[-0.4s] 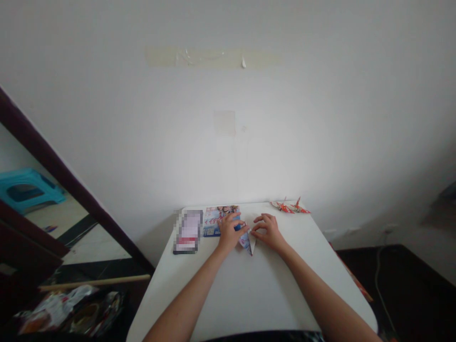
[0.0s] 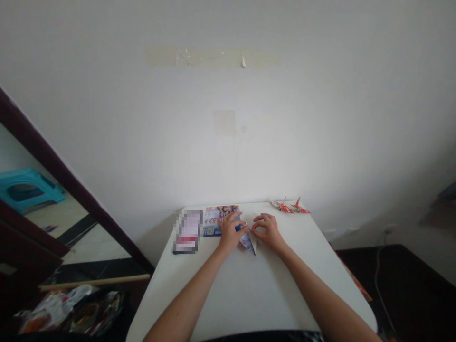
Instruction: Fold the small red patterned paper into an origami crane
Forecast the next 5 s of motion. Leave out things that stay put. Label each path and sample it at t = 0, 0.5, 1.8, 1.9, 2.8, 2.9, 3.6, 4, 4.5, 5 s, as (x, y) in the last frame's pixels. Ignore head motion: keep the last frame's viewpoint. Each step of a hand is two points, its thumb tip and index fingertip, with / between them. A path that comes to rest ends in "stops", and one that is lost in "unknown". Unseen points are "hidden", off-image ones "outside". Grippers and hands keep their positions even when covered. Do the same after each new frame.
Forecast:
red patterned origami paper: (249, 240) (249, 240) (247, 242) (245, 240) (248, 229) (250, 228) (252, 230) stops
left hand: (247, 227)/(246, 228) (246, 226)/(247, 228) (245, 224)/(246, 226) (243, 222)/(244, 224) (238, 220)/(240, 221) (239, 223)/(242, 222) (242, 230)/(245, 228) (244, 231)/(246, 229) stops
right hand: (252, 230)/(252, 231) (251, 230)/(252, 231) (250, 230)/(250, 231) (250, 232)/(250, 233) (258, 226)/(257, 228) (261, 225)/(259, 227) (258, 228)/(258, 228) stops

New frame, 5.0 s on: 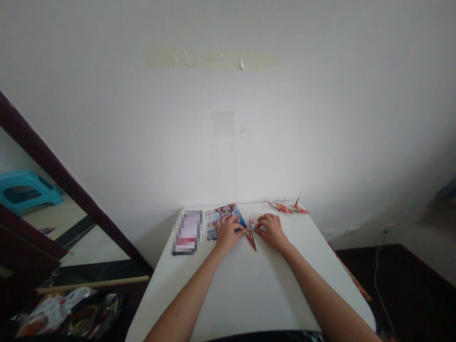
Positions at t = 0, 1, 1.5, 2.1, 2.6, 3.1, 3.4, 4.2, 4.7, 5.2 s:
left hand: (245, 231)/(246, 232) (243, 231)/(242, 227) (245, 230)/(242, 225) (244, 229)/(240, 223) (245, 230)/(240, 224) (245, 231)/(241, 224) (244, 230)/(244, 228) (245, 230)/(245, 231) (245, 230)/(246, 232) (248, 234)/(248, 235)
right hand: (257, 230)/(256, 230) (248, 232)/(255, 229) (248, 232)/(255, 229) (249, 241)/(255, 230) (254, 251)/(255, 230) (256, 230)/(255, 230) (257, 228)/(256, 230) (256, 229)/(255, 229) (254, 227)/(252, 224) (255, 225)/(253, 224)

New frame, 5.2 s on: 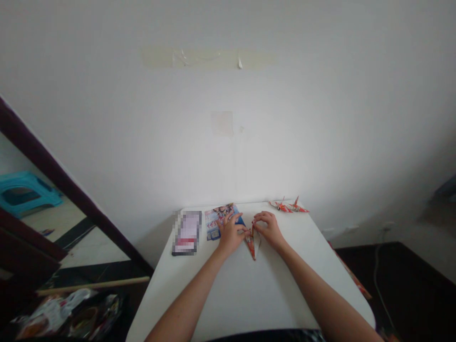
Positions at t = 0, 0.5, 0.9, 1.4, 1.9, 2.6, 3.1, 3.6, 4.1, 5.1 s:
left hand: (248, 234)/(248, 234) (249, 234)/(249, 235) (245, 228)/(246, 228) (244, 228)/(245, 230) (243, 228)/(245, 229) (243, 227)/(245, 228) (244, 226)/(245, 226) (242, 225)/(244, 225) (244, 228)/(244, 230) (246, 232)/(244, 234)
right hand: (254, 224)/(253, 224) (255, 219)/(254, 224) (255, 226)/(254, 227) (253, 228)/(254, 229) (253, 230)/(253, 230) (252, 232)/(252, 233) (252, 235)/(251, 235) (252, 234)/(251, 234) (253, 232)/(253, 230) (255, 231)/(256, 234)

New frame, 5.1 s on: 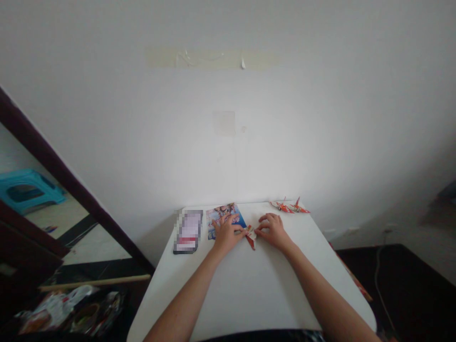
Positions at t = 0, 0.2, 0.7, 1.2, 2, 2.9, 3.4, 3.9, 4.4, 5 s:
left hand: (247, 232)/(245, 234) (247, 233)/(246, 232) (248, 232)/(245, 233) (248, 230)/(245, 232) (245, 233)/(245, 232) (246, 230)/(246, 229) (247, 235)/(246, 231) (251, 243)/(245, 234) (247, 241)/(244, 233) (247, 234)/(246, 229)
right hand: (256, 231)/(257, 234) (255, 233)/(256, 232) (254, 230)/(255, 230) (253, 230)/(254, 230) (255, 231)/(253, 229) (254, 232)/(251, 227) (254, 236)/(252, 227) (254, 239)/(252, 229) stops

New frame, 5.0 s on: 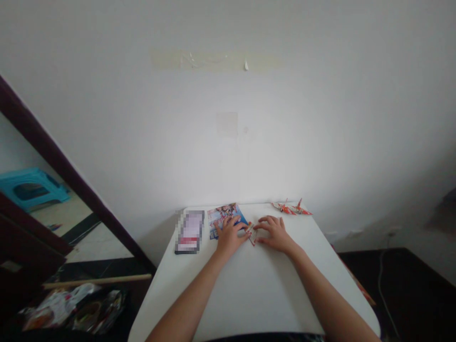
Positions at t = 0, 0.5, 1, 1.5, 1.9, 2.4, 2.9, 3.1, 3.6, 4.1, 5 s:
right hand: (257, 241)/(254, 230) (261, 234)/(258, 232) (260, 233)/(258, 233) (260, 228)/(260, 230) (259, 230)/(260, 228) (260, 229)/(260, 230) (259, 230)/(260, 229) (259, 230)/(259, 228) (256, 231)/(257, 228) (256, 231)/(257, 228) (261, 229)/(258, 229)

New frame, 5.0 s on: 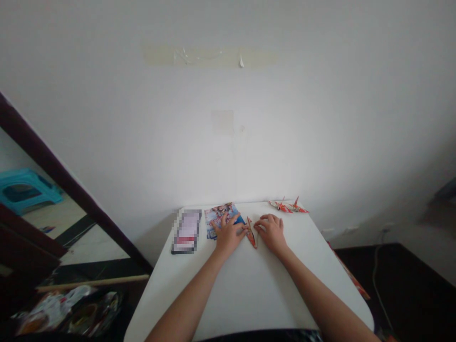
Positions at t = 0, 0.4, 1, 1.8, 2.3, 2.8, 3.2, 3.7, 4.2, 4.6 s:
red patterned origami paper: (252, 233) (250, 232) (250, 233) (251, 235) (252, 236) (250, 229) (253, 216) (254, 230) stops
left hand: (246, 231)/(247, 231) (247, 231)/(247, 229) (246, 231)/(246, 228) (247, 234)/(245, 232) (244, 228)/(246, 225) (240, 224)/(241, 224) (241, 225)/(242, 219) (248, 230)/(245, 220) (245, 229)/(246, 226) (246, 233)/(247, 227)

